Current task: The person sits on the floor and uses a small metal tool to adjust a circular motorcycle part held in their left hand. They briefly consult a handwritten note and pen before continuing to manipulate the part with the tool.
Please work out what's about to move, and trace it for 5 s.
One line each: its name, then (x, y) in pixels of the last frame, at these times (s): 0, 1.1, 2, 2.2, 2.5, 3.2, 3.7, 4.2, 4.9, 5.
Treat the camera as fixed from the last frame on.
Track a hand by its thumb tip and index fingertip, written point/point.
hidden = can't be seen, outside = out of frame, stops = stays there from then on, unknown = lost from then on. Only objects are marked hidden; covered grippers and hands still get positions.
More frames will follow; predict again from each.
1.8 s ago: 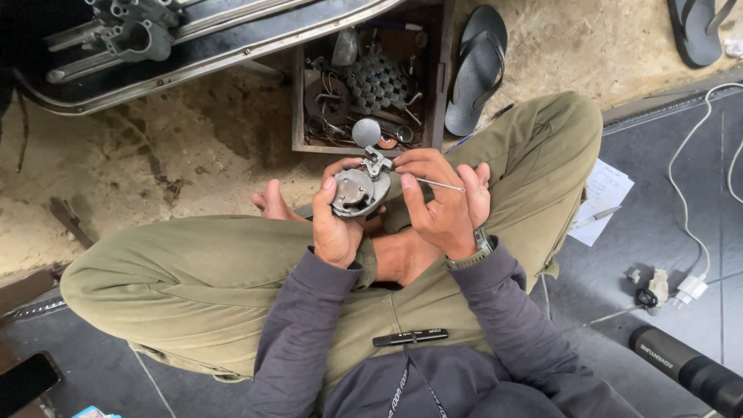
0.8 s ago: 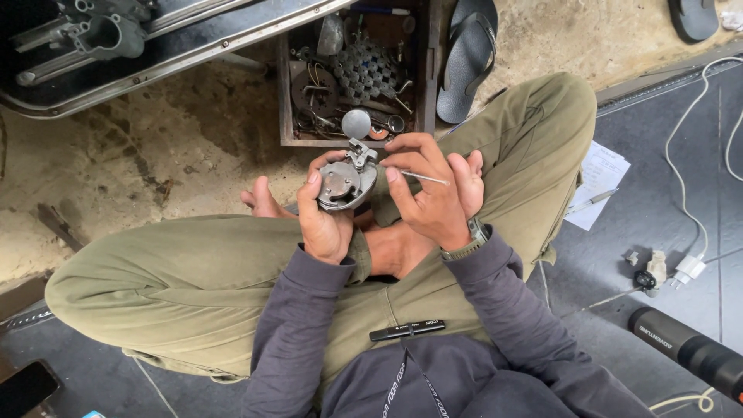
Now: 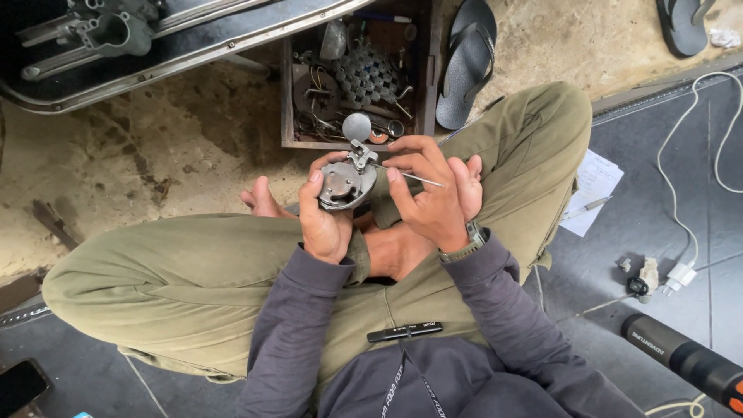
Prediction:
thin metal rod tool: (410, 175) (412, 185) (413, 184) (412, 183) (414, 184) (416, 186) (418, 188) (421, 188) (410, 187) (413, 184)

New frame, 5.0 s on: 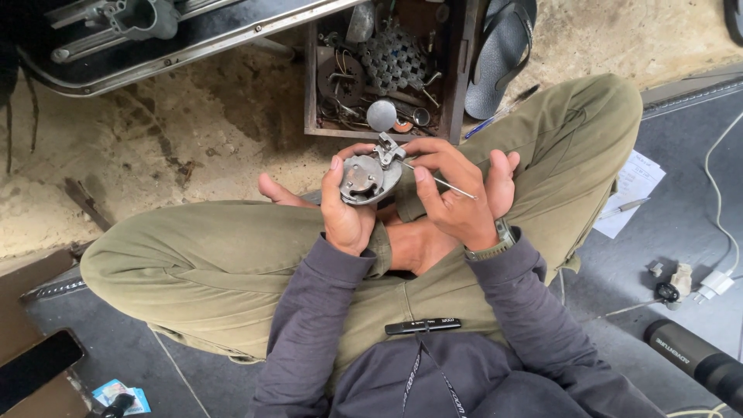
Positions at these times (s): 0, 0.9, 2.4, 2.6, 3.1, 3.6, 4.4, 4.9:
thin metal rod tool: (438, 180) (437, 188) (442, 194) (440, 189) (440, 197) (441, 189) stops
left hand: (335, 157)/(368, 143) (346, 170)/(370, 148) (344, 171)/(368, 150) (343, 172)/(369, 150) (349, 171)/(359, 137) (345, 171)/(366, 136) (342, 167)/(361, 138) (341, 167)/(361, 140)
right hand: (418, 163)/(410, 168) (418, 177)/(412, 173) stops

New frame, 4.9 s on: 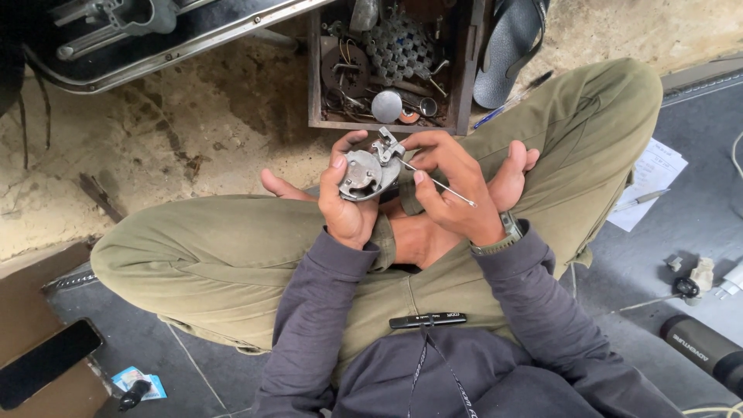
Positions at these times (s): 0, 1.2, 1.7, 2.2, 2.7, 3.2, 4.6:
thin metal rod tool: (437, 182) (439, 188) (436, 193) (441, 193) (439, 189) (436, 192) (417, 209)
right hand: (416, 172)/(413, 174) (415, 174)/(412, 173) (416, 179)/(413, 180) (421, 180)/(415, 181) (421, 179)/(414, 178) (417, 179)/(414, 177) (402, 188)/(399, 187)

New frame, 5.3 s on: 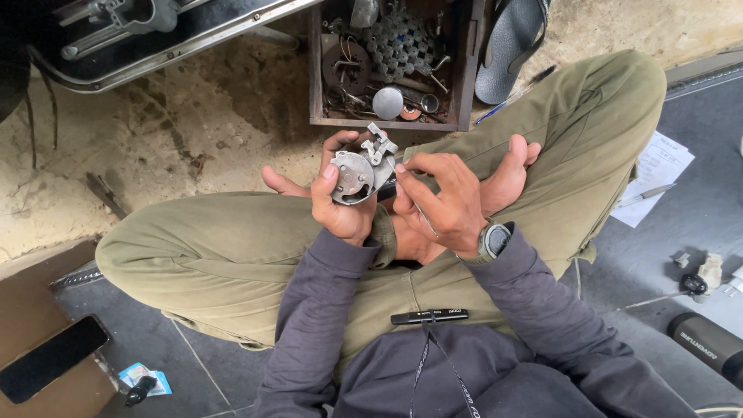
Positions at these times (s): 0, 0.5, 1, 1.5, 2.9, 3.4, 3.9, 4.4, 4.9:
round metal gear selector part: (361, 174) (362, 173) (363, 173) (363, 172) (363, 172) (363, 172) (355, 172) (287, 191) (291, 185)
thin metal rod tool: (417, 203) (418, 202) (421, 200) (421, 192) (420, 191) (421, 194) (408, 207) (397, 204) (386, 202)
left hand: (334, 171)/(354, 136) (335, 169)/(354, 135) (336, 167)/(354, 133) (336, 166)/(354, 132) (330, 165)/(352, 134) (329, 167)/(353, 135) (316, 171)/(263, 168) (239, 210)/(260, 138) (245, 188)/(266, 139)
right hand: (403, 182)/(396, 173) (405, 179)/(398, 171) (404, 180)/(399, 169) (405, 175)/(401, 167) (401, 181)/(398, 174) (402, 180)/(399, 174) (392, 193)/(395, 184) (354, 241)/(350, 197) (347, 223)/(336, 191)

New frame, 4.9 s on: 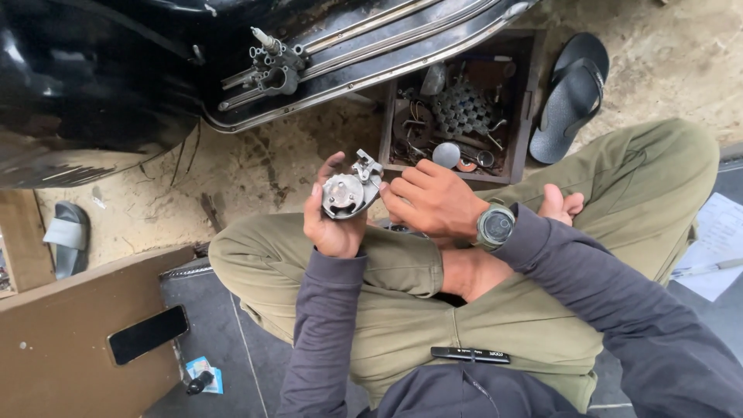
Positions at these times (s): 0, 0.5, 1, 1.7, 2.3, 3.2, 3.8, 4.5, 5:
round metal gear selector part: (349, 192) (351, 195) (346, 194) (356, 190) (409, 100) (411, 133) (410, 145) (408, 153) (406, 150)
thin metal rod tool: (421, 204) (410, 199) (408, 197) (431, 179) (518, 86) (512, 90) (540, 85) (551, 109) (516, 99)
left hand: (316, 188)/(337, 155) (307, 186)/(351, 153) (304, 185)/(349, 150) (306, 190)/(351, 152) (434, 150)/(405, 52) (425, 178)/(398, 101) (426, 160)/(407, 109) (412, 169)/(407, 129) (398, 158)/(407, 128)
right hand: (387, 212)/(383, 190) (386, 192)/(389, 192) (381, 189)/(386, 194) (402, 172)/(395, 179) (470, 84)/(455, 86) (468, 97)/(453, 96) (498, 89)/(496, 90) (506, 118)/(502, 107) (478, 104)/(474, 103)

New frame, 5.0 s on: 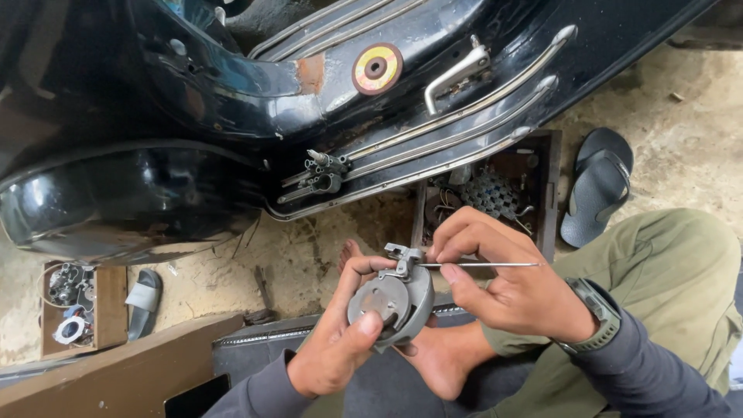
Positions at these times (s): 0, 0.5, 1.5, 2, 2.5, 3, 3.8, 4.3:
round metal gear selector part: (389, 301) (381, 304) (376, 302) (372, 299) (369, 301) stops
thin metal rod tool: (478, 265) (475, 284) (472, 298) (467, 286) (467, 294) (465, 284) (462, 293) (454, 295)
left hand: (375, 319)/(396, 272) (376, 318)/(390, 276) (348, 300)/(383, 277) (352, 302)/(381, 274) stops
right hand: (446, 268)/(445, 264) (438, 281)/(446, 280) (436, 295)/(442, 288) (437, 280)/(441, 273) (430, 288)/(430, 279) (429, 275)/(431, 269) (423, 281)/(423, 276) (423, 302)/(417, 293)

